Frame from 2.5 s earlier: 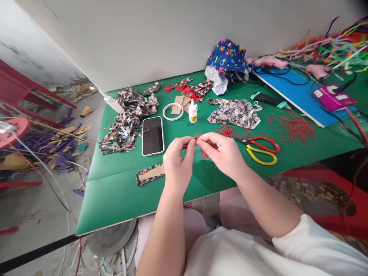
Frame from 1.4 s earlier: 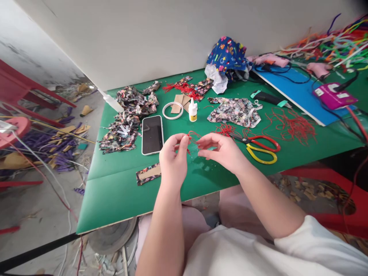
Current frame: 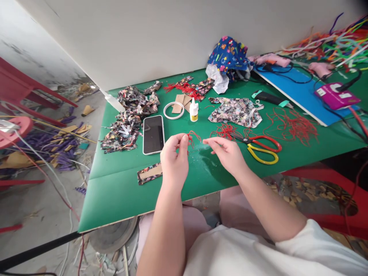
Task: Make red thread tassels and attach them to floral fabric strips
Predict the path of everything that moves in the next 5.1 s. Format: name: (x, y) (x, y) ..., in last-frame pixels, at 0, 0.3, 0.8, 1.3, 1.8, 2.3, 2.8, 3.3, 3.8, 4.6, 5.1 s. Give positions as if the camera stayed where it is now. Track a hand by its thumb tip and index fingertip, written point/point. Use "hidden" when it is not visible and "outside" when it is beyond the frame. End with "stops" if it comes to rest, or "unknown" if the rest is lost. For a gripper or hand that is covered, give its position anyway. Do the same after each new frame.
left hand: (186, 136)/(190, 139) (191, 138)/(194, 141) (190, 137)/(193, 141) (188, 137)/(192, 143) (193, 137)/(198, 144) (194, 139)/(195, 143) (188, 138)/(189, 141) (192, 140)/(194, 143) (191, 139)/(193, 142) (191, 138)/(194, 140) (193, 141)/(197, 137)
right hand: (210, 143)/(204, 143) (198, 152)/(196, 140) (200, 146)/(198, 147) (203, 150)/(194, 144) (205, 150)/(194, 140) (207, 148)/(198, 141) (204, 155)/(203, 148) (196, 144)/(195, 147) (199, 151)/(196, 137) (193, 140)/(192, 141) (196, 137)/(194, 138)

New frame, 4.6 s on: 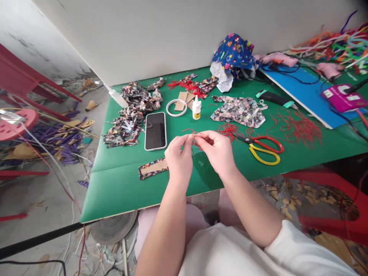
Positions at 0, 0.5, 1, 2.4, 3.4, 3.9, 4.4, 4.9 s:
red thread tassel: (194, 136) (195, 135) (197, 136) (196, 129) (197, 128) (196, 128) (195, 131) (192, 134)
left hand: (193, 136)/(196, 138) (195, 138)/(198, 135) (197, 144)/(200, 146) (169, 155)/(153, 142) (121, 156)/(122, 157) (118, 153)/(128, 166) (122, 153)/(128, 167) (123, 154)/(123, 170)
right hand: (195, 137)/(193, 138) (197, 135)/(196, 135) (202, 130)/(200, 131) (197, 122)/(197, 125) (196, 121)/(196, 124) (196, 121)/(196, 125) (194, 126)/(194, 129) (192, 128)/(192, 132)

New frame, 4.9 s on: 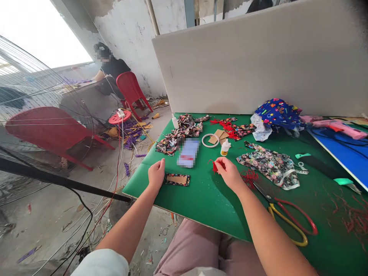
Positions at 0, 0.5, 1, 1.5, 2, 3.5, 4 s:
red thread tassel: (214, 166) (214, 166) (222, 150) (220, 154) (219, 155) (220, 157) (223, 155)
left hand: (164, 160)/(159, 170) (170, 158)/(170, 170) (226, 150)/(223, 140) (217, 155)/(219, 151) (221, 157)/(220, 147) (218, 157)/(221, 157) (217, 157)/(218, 157)
right hand: (216, 162)/(215, 164) (217, 160)/(216, 163) (222, 148)/(222, 151) (225, 151)/(225, 153) (220, 154)/(221, 156) (225, 152)/(224, 154) (227, 151)/(227, 152)

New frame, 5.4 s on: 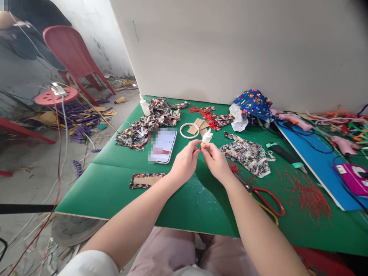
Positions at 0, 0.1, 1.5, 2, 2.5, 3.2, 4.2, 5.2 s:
red thread tassel: (200, 148) (200, 148) (202, 149) (203, 148) (205, 149) (202, 149) (198, 158) (203, 150)
left hand: (197, 151)/(200, 143) (196, 150)/(199, 142) (200, 152)/(199, 154) (200, 151)/(200, 159) (199, 154)/(196, 162) (203, 151)/(204, 153) (199, 152)/(201, 155) (201, 150)/(202, 147)
right hand: (202, 149)/(201, 151) (204, 148)/(203, 150) (203, 151)/(202, 150) (209, 147)/(207, 147) (211, 145)/(211, 145) (203, 151)/(202, 151) (201, 153)/(201, 153) (206, 147)/(205, 149)

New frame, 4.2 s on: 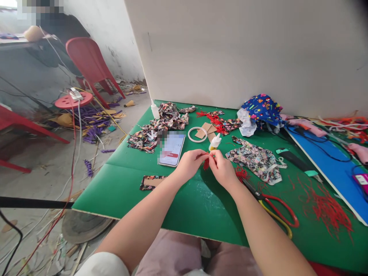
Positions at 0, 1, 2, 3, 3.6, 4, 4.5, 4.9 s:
red thread tassel: (207, 162) (212, 155) (212, 153) (207, 150) (208, 155) (215, 174) (205, 156) (204, 152)
left hand: (209, 156)/(210, 159) (210, 154)/(211, 152) (213, 156)/(214, 151) (203, 147)/(204, 150) (207, 154)/(208, 157) (222, 167)/(220, 173) (209, 149)/(209, 154) (205, 147)/(205, 151)
right hand: (210, 157)/(209, 157) (216, 151)/(214, 153) (213, 153)/(213, 155) (212, 155)/(212, 156) (212, 154)/(213, 158) (223, 146)/(219, 149) (211, 156)/(209, 152) (212, 155)/(212, 154)

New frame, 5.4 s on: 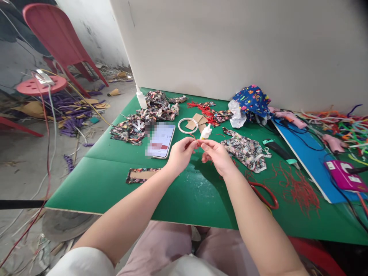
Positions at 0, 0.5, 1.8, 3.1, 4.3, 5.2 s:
right hand: (202, 144)/(197, 141) (198, 148)/(198, 150) (196, 147)/(193, 148) (199, 145)/(198, 139) (200, 147)/(197, 143) (202, 147)/(200, 147)

